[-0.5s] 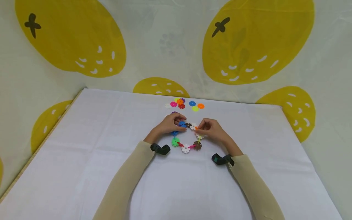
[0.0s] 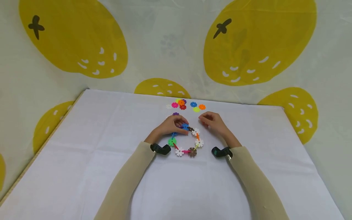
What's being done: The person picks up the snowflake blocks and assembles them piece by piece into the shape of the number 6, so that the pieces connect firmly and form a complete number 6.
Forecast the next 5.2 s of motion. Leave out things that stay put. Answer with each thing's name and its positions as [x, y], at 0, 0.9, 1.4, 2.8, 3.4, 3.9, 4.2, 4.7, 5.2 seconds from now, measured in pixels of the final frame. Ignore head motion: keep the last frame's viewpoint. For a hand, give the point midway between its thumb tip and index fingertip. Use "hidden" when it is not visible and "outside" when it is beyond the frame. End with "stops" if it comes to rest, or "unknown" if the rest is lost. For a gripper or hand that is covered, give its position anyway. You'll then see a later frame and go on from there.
yellow-green snowflake block: [196, 109] [196, 110] [197, 111] [194, 126] stops
right hand: [203, 118] [200, 109] [202, 112] [199, 125] stops

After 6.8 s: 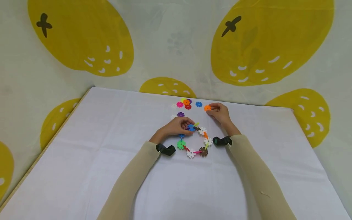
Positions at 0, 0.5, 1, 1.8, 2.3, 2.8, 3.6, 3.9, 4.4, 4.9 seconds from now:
orange snowflake block: [207, 108] [206, 112] [203, 120] [200, 122] [199, 125] stops
purple snowflake block: [180, 114] [180, 114] [180, 114] [180, 114] [180, 114] [180, 114] [180, 114] [180, 114] [184, 116] [189, 115]
right hand: [212, 108] [212, 110] [208, 117] [205, 120] [203, 122] [199, 119] [188, 115] [185, 114] [190, 116] [193, 115]

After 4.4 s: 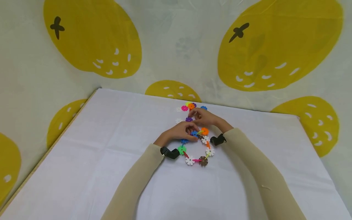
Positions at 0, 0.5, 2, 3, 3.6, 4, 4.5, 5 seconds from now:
multicolored snowflake block ring assembly: [196, 149] [197, 146] [199, 142] [198, 147] stops
yellow-green snowflake block: [200, 133] [200, 130] [197, 126] [194, 130] stops
orange snowflake block: [204, 131] [204, 129] [201, 124] [197, 127] stops
purple snowflake block: [189, 119] [194, 119] [208, 124] [202, 126] stops
left hand: [202, 136] [201, 135] [201, 129] stops
right hand: [194, 120] [198, 118] [214, 124] [208, 126] [206, 125] [210, 118] [209, 110] [209, 107]

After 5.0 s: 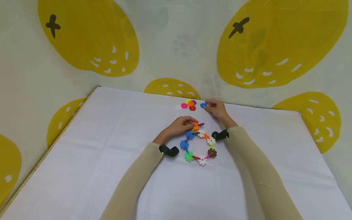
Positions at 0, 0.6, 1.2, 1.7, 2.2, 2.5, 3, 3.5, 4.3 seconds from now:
multicolored snowflake block ring assembly: [199, 147] [198, 148] [199, 147] [199, 146] [198, 147] [198, 146] [199, 147] [198, 150] [200, 156]
yellow-green snowflake block: [193, 130] [193, 130] [194, 130] [193, 129] [193, 130] [192, 130] [192, 130] [191, 134] [188, 141]
orange snowflake block: [196, 126] [196, 127] [197, 127] [196, 127] [195, 127] [195, 127] [195, 127] [192, 131] [189, 136]
blue snowflake block: [203, 105] [204, 108] [207, 118] [207, 123] [205, 124] [205, 125] [204, 124] [201, 125] [199, 131]
right hand: [208, 104] [210, 107] [212, 115] [211, 121] [210, 122] [208, 122] [208, 121] [206, 123] [201, 124]

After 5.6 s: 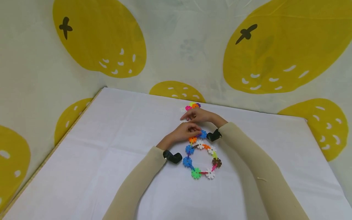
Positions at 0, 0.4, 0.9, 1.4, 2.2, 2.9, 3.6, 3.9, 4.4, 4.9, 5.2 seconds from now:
multicolored snowflake block ring assembly: [202, 161] [202, 160] [202, 159] [203, 158] [203, 155] [203, 155] [203, 155] [203, 154] stops
orange snowflake block: [193, 140] [193, 140] [192, 139] [192, 138] [191, 136] [191, 136] [190, 136] [189, 135] stops
blue snowflake block: [202, 134] [203, 135] [201, 134] [200, 131] [199, 128] [198, 129] stops
white snowflake block: [183, 120] [188, 120] [194, 120] [201, 122] [207, 128] [204, 129] [203, 128] [203, 127] [202, 128] stops
left hand: [204, 133] [205, 133] [205, 131] [204, 129] [202, 126] stops
right hand: [188, 121] [192, 120] [198, 120] [205, 121] [212, 128] [209, 130] [208, 129] [209, 124] [204, 116] [203, 110] [203, 110]

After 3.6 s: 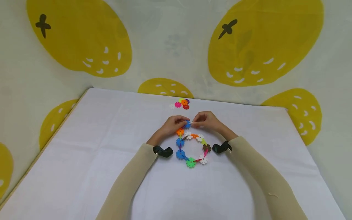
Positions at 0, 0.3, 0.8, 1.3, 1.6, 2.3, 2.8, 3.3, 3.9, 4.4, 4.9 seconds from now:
red snowflake block: [186, 107] [186, 107] [186, 107] [186, 107] [185, 107] [185, 107] [184, 107] [183, 108] [182, 110] [188, 114] [193, 118]
right hand: [196, 124] [197, 119] [193, 112] [192, 106] [191, 106] [191, 107] [189, 107] [190, 109] [187, 111] [193, 113] [197, 114]

